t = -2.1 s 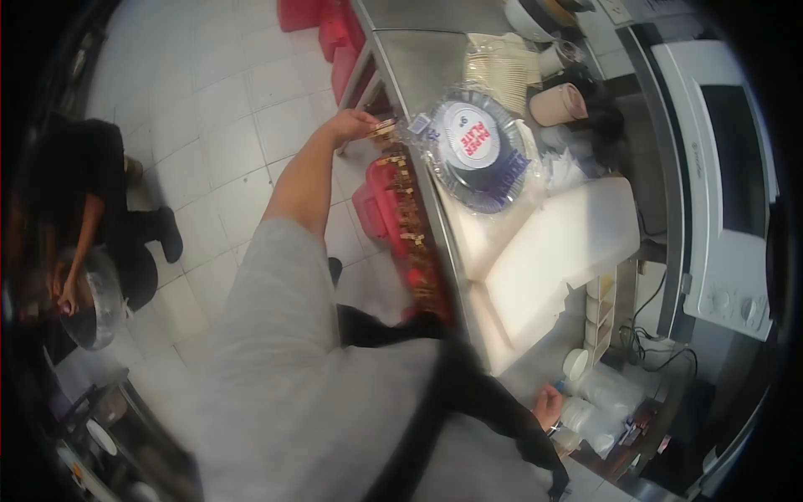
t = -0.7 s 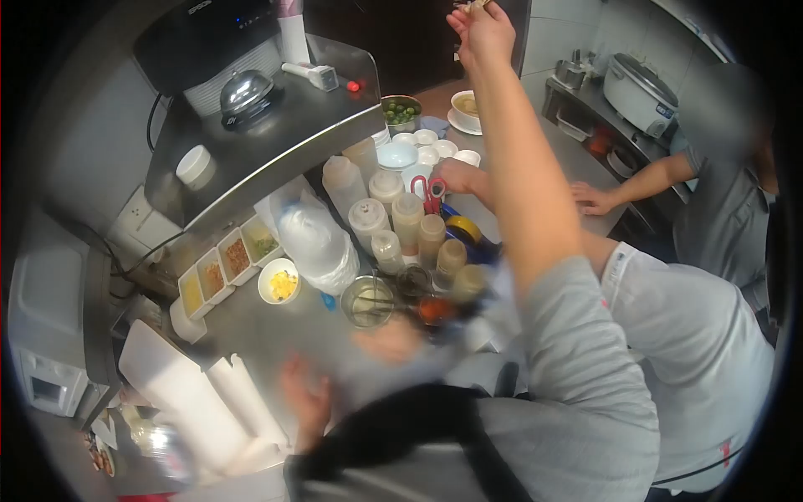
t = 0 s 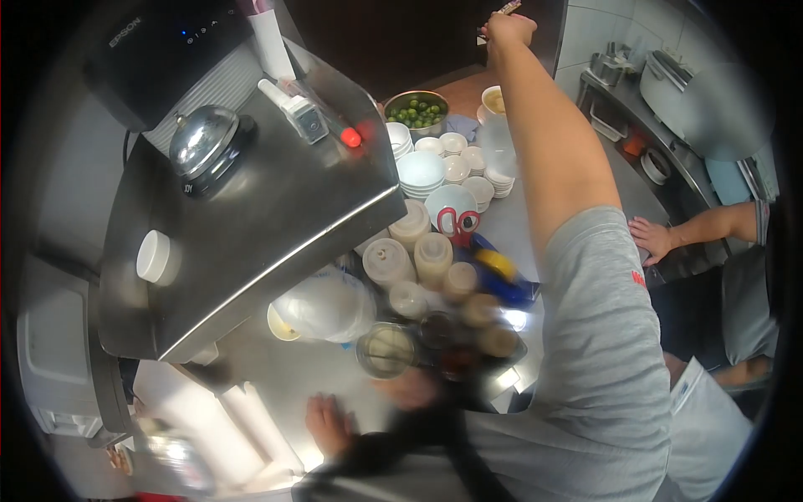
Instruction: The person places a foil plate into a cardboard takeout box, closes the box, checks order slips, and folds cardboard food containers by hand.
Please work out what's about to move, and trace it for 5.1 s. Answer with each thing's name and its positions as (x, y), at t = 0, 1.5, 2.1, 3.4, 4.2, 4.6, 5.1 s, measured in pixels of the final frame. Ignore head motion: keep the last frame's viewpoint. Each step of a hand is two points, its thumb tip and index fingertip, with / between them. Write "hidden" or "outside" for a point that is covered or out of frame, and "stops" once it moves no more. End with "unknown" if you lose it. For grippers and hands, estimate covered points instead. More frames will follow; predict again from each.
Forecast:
left hand: (348, 418)/(330, 398) (350, 419)/(330, 401) (327, 470)/(307, 460) (301, 448)/(286, 441) (328, 466)/(310, 458) (327, 465)/(310, 458) (322, 472)/(305, 466)
right hand: (492, 18)/(507, 18) (537, 31)/(537, 36) unknown

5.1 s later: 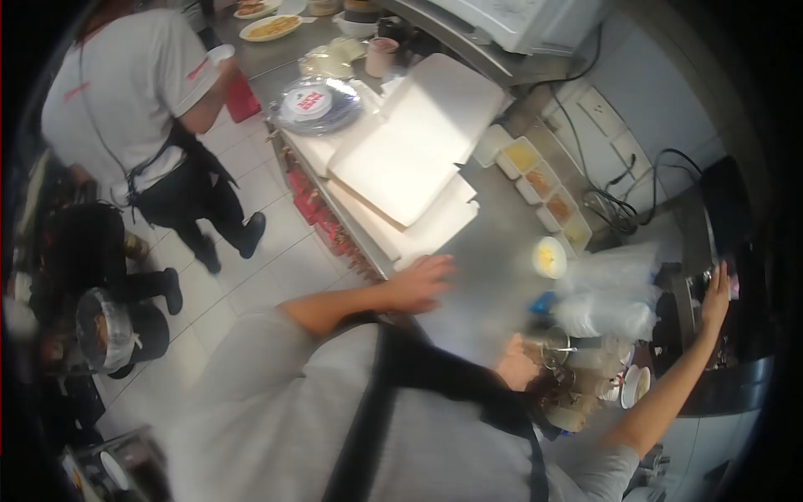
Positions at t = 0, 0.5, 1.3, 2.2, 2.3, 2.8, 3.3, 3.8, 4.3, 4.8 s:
plastic-wrapped pack of foil plates: (315, 105) (319, 109) (327, 117) (335, 123) (332, 126) (336, 123) (328, 121) (308, 126) (322, 106) (320, 105)
round foil plate: hidden hidden hidden hidden hidden hidden (388, 97) (330, 77) (411, 113) (393, 177)
left hand: (434, 301)/(450, 285) (288, 111)/(282, 96) (316, 118)/(315, 112) (289, 95)/(286, 95) (289, 97)/(286, 96) (290, 98)/(289, 95) (290, 94)/(288, 91) (273, 71)/(288, 72) (295, 82)/(291, 66) (378, 129)/(379, 120)
right hand: (714, 270)/(720, 262) (502, 129)/(503, 118) (347, 113)/(357, 109) (368, 108)/(374, 106) (364, 109)/(371, 107) (377, 106)/(382, 102) (425, 79)/(431, 74) (373, 80)/(380, 80) (451, 115)/(457, 115) (434, 181)/(452, 164)

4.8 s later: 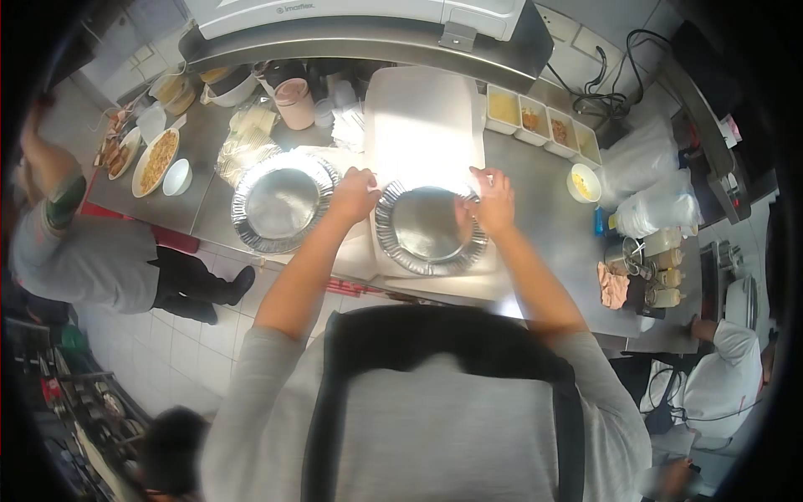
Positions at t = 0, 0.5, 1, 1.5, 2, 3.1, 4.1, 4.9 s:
round foil plate: (430, 225) (451, 234) (459, 235) (461, 244) hidden hidden hidden hidden
brown cardboard takeout box with white interior: (427, 173) (442, 180) (456, 193) (461, 212) (465, 236) (467, 192) stops
left hand: (377, 189)/(369, 178) (391, 152)/(387, 146) (416, 183)/(393, 191) (420, 202)/(412, 191) (422, 287)/(432, 228) (443, 241)/(444, 209) (493, 248)/(497, 220) (494, 260)/(498, 232)
right hand: (470, 201)/(475, 175) (487, 149)/(488, 146) (509, 191)/(510, 175) (510, 204)/(509, 186) (509, 282)/(516, 247) (509, 250)/(519, 232) (516, 245)/(528, 236) (522, 246)/(526, 232)

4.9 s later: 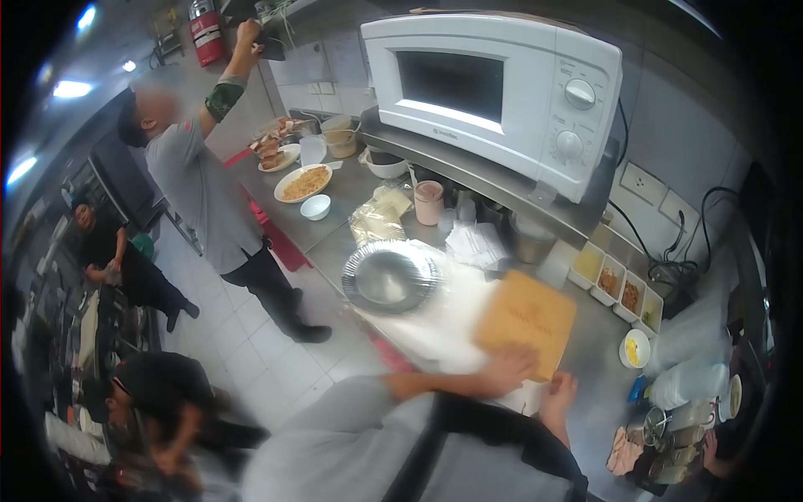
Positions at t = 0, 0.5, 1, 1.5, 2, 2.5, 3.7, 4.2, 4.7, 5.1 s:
brown cardboard takeout box with white interior: (526, 325) (529, 326) (526, 347) (516, 357) (518, 361) (519, 355) (588, 378) (594, 413) stops
left hand: (522, 387)/(535, 365) (510, 332)/(515, 301) (496, 341)/(489, 293) (502, 298)/(505, 293) (523, 312)/(531, 310) (503, 298)/(507, 298) (474, 400)/(492, 378) (456, 387)/(473, 377) stops
right hand: (552, 385)/(560, 374) (540, 352)/(554, 328) (570, 343)/(573, 329) (566, 321)/(563, 314) (548, 323)/(546, 319) (567, 324)/(563, 322) (594, 436)/(612, 419) (588, 460)/(619, 458) (643, 411)/(666, 401) unknown

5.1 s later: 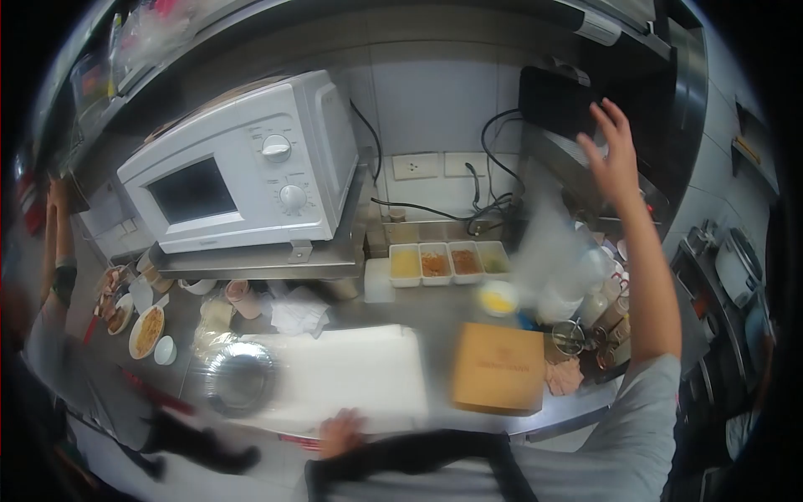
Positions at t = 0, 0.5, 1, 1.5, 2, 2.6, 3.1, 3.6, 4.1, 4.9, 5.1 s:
white paper order slip: hidden hidden (491, 88) (368, 308) (377, 283) (288, 333) (82, 145) (134, 107) (85, 141) hidden hidden
white paper order slip: hidden hidden hidden hidden hidden (310, 313) (235, 375) (203, 399) (212, 391) (405, 380) (486, 426)
white paper order slip: hidden hidden hidden hidden hidden hidden hidden hidden hidden (371, 353) (460, 374)
left hand: (361, 437)/(363, 419) (365, 438)/(365, 419) (339, 412)/(338, 389) (357, 236)/(436, 236) (369, 237)/(411, 234) (333, 337)/(291, 293) (237, 382)/(231, 370) (206, 408)/(200, 396) (208, 398)/(200, 382) (354, 348)/(388, 338) (461, 378)/(482, 368)
right hand: (584, 138)/(594, 106) (545, 86)/(573, 84) (508, 51)/(495, 45) (412, 325)/(397, 317) (433, 265)/(426, 256) (347, 285)/(322, 271) (133, 110)/(123, 117) (162, 87)/(158, 81) (149, 331)/(126, 286) (415, 400)/(413, 370) (500, 461)/(503, 432)

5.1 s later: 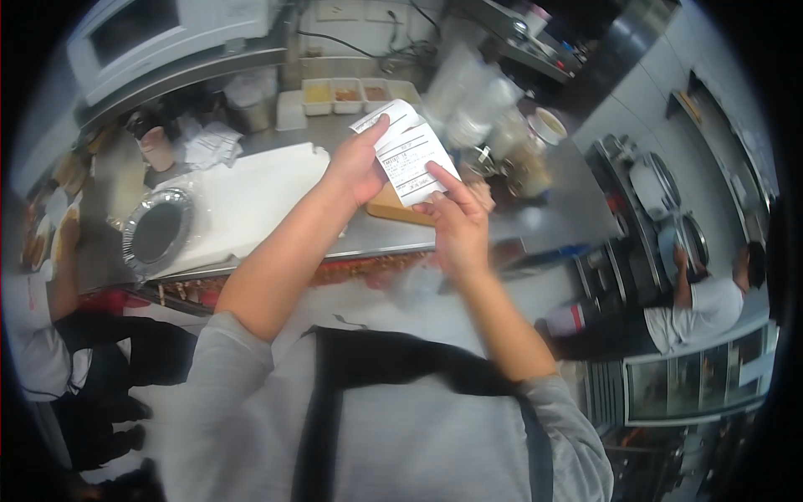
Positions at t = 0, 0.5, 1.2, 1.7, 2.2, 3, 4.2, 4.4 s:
white paper order slip: (413, 163) (581, 251) (614, 420) outside outside hidden hidden hidden
white paper order slip: (383, 118) (558, 286) (553, 408) outside outside outside outside outside
left hand: (385, 116)/(402, 117) (571, 274)/(582, 262) (552, 402)/(575, 390) outside outside outside outside outside
right hand: (434, 193)/(432, 162) (599, 287)/(620, 270) (606, 434)/(629, 443) outside outside unknown

